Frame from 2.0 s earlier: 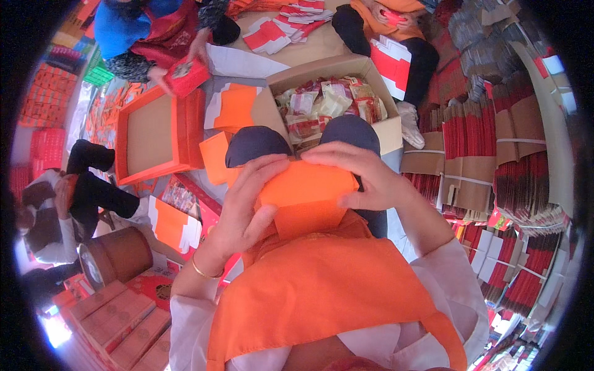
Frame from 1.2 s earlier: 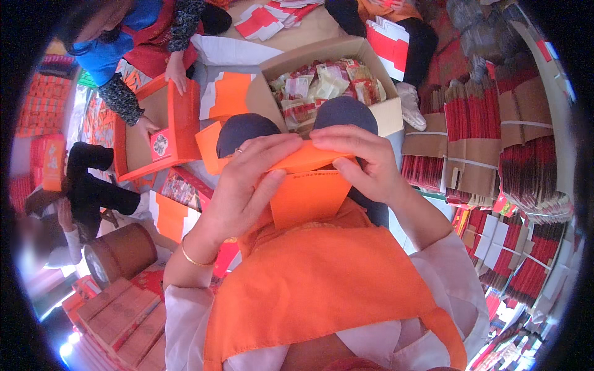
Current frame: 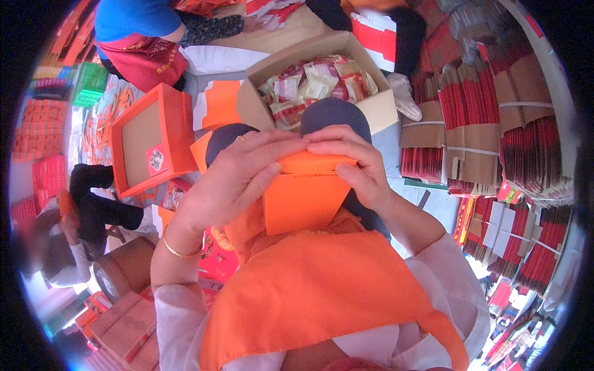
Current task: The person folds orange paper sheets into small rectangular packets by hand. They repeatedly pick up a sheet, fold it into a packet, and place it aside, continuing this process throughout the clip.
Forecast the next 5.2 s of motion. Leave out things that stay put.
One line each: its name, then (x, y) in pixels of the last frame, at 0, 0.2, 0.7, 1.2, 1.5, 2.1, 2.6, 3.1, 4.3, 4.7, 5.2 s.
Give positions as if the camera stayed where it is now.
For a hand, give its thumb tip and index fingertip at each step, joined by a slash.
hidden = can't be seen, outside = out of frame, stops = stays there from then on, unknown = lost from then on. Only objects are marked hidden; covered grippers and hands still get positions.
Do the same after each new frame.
orange paper box: (304, 190) (305, 196) (295, 205) (299, 219) (296, 228) (287, 227) (285, 220) (294, 207) (205, 163) stops
orange paper box: hidden hidden hidden hidden hidden hidden hidden hidden (121, 253) (121, 253) (133, 248)
left hand: (276, 169)/(301, 140) (272, 176)/(298, 145) (263, 178)/(285, 149) (262, 199)/(283, 161) (262, 209)/(284, 168) (272, 220)/(276, 170) (281, 208)/(276, 190) (292, 211)/(253, 172) (212, 169)/(205, 168) (187, 230)/(189, 235) (165, 253)/(164, 254)
right hand: (337, 169)/(312, 151) (336, 171)/(311, 155) (326, 166)/(303, 155) (328, 173)/(298, 161) (325, 182)/(294, 173) (326, 189)/(297, 179) (322, 196)/(298, 182) (324, 191)/(318, 158) (287, 104)/(290, 62) (283, 109)/(283, 83) (264, 112)/(252, 88)

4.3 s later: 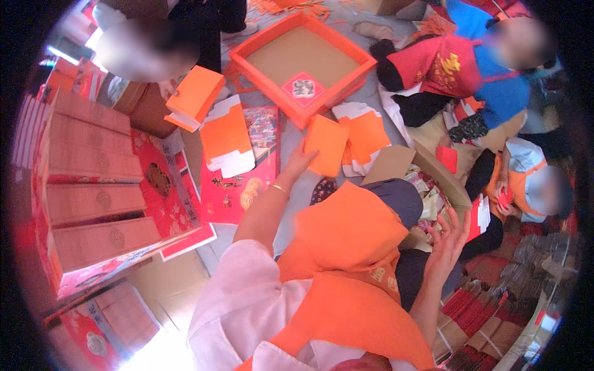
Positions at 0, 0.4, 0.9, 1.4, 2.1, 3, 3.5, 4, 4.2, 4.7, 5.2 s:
orange paper box: (195, 96) (195, 96) (214, 116) (464, 283) (461, 223) (476, 258) (458, 303) (476, 307) (463, 305) (494, 311) (491, 307)
wrapped snack packet: hidden hidden hidden hidden hidden (457, 189) (435, 261) (411, 270) (413, 280) hidden hidden
left hand: (316, 152)/(310, 141) (235, 150)/(227, 153) (204, 143)/(198, 141) (345, 221)/(334, 169) (400, 217)/(397, 166) (405, 239)/(411, 181) (399, 268)/(418, 217) (387, 270)/(405, 228) (399, 277)/(414, 243) (411, 267)/(433, 247) (429, 269)/(440, 256)
right hand: (446, 230)/(467, 212) (433, 220)/(445, 205) (432, 212)/(442, 192) (396, 242)/(427, 203) (412, 210)/(424, 200) (460, 193)/(474, 184) (440, 274)/(447, 252) (457, 267)/(474, 244) (422, 274)/(424, 254) (427, 305)/(440, 275) (436, 290)/(446, 274)

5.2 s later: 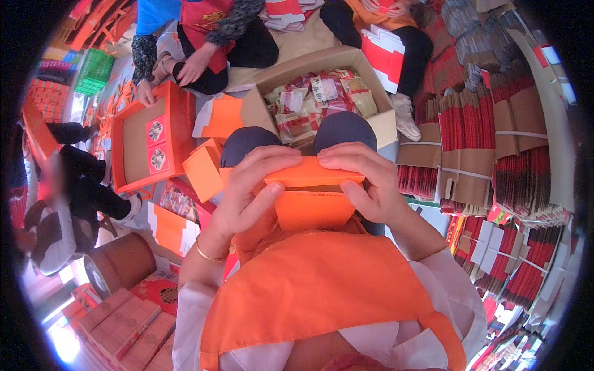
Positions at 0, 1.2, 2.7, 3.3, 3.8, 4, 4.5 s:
orange paper box: (314, 193) (312, 194) (323, 196) (322, 198) (324, 201) (326, 201) (324, 205)
left hand: (284, 189)/(295, 160) (289, 196)/(301, 176) (303, 190)/(307, 153) (311, 197)/(306, 140) (308, 203)/(298, 133) (308, 207)/(294, 135) (311, 215)/(286, 139)
right hand: (342, 184)/(326, 164) (339, 200)/(321, 170) (353, 178)/(344, 170) (341, 188)/(322, 165) (347, 181)/(324, 161) (348, 179)/(324, 158) (338, 181)/(315, 162)

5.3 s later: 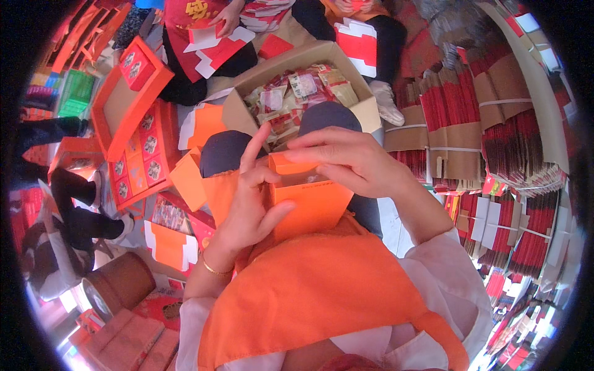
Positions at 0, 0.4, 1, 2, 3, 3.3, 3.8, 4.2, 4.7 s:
orange paper box: (310, 195) (310, 196) (309, 196) (311, 191) (313, 198) (316, 200) (319, 198) (323, 201) (324, 201)
left hand: (297, 202)/(277, 176) (300, 206)/(273, 176) (297, 203)/(297, 176) (287, 196)/(286, 165) (300, 196)/(305, 177) (298, 194)/(311, 181) (301, 195)/(320, 180) (317, 189)/(326, 180) (320, 185)/(330, 176)
right hand: (321, 169)/(290, 155) (325, 176)/(293, 170) (336, 166)/(308, 151) (341, 172)/(325, 155) (329, 168)/(301, 155) (331, 171)/(301, 157) (330, 167)/(301, 153) (330, 164)/(302, 153) (328, 158)/(300, 146)

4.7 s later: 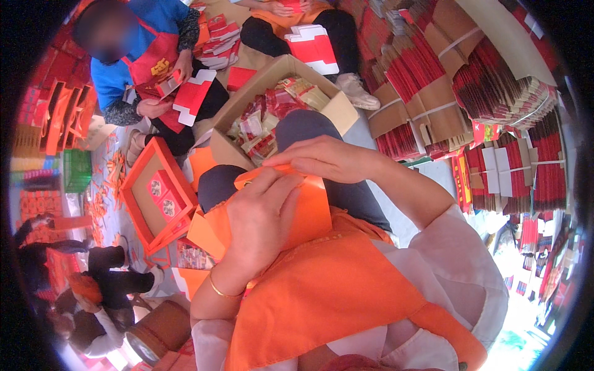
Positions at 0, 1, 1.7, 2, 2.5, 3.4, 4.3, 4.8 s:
orange paper box: (303, 204) (272, 201) (258, 210) (251, 219) (269, 219) (199, 245) (187, 236) (183, 237)
left hand: (293, 191)/(298, 179) (270, 205)/(259, 173) (278, 208)/(255, 180) (268, 211)/(251, 187) (286, 217)/(248, 191) (214, 248)/(206, 250) (214, 266)/(219, 251) (220, 263)/(227, 253)
right hand: (294, 165)/(268, 162) (308, 175)/(285, 167) (307, 193)/(278, 169) (313, 200)/(281, 180) (313, 216)/(307, 151) (257, 156)/(251, 142) (339, 246)/(341, 245) (349, 234)/(349, 234)

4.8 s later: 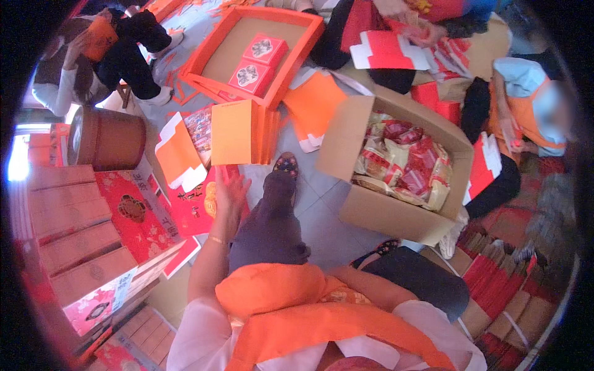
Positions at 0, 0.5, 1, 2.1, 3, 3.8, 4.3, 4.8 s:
stack of flat orange box blanks: (313, 106) (313, 106) (319, 103) (314, 111) (322, 183) (323, 186) stops
cardboard carton of snack packets: (404, 162) (406, 160) (404, 162) (408, 155) (410, 149) (412, 154) stops
left hand: (218, 169)/(233, 167) (296, 127)/(302, 125) (322, 125)/(298, 123) (312, 127)/(300, 119) (313, 203)/(305, 189) (318, 200)/(309, 184) (302, 186)/(290, 166) (305, 194)/(291, 168)
right hand: (317, 280)/(317, 278) (367, 194)/(378, 182) (383, 210)/(389, 201) (383, 192)/(391, 185) (385, 180)/(393, 172) (338, 191)/(348, 183) (337, 203)/(351, 186) (340, 201)/(349, 188)

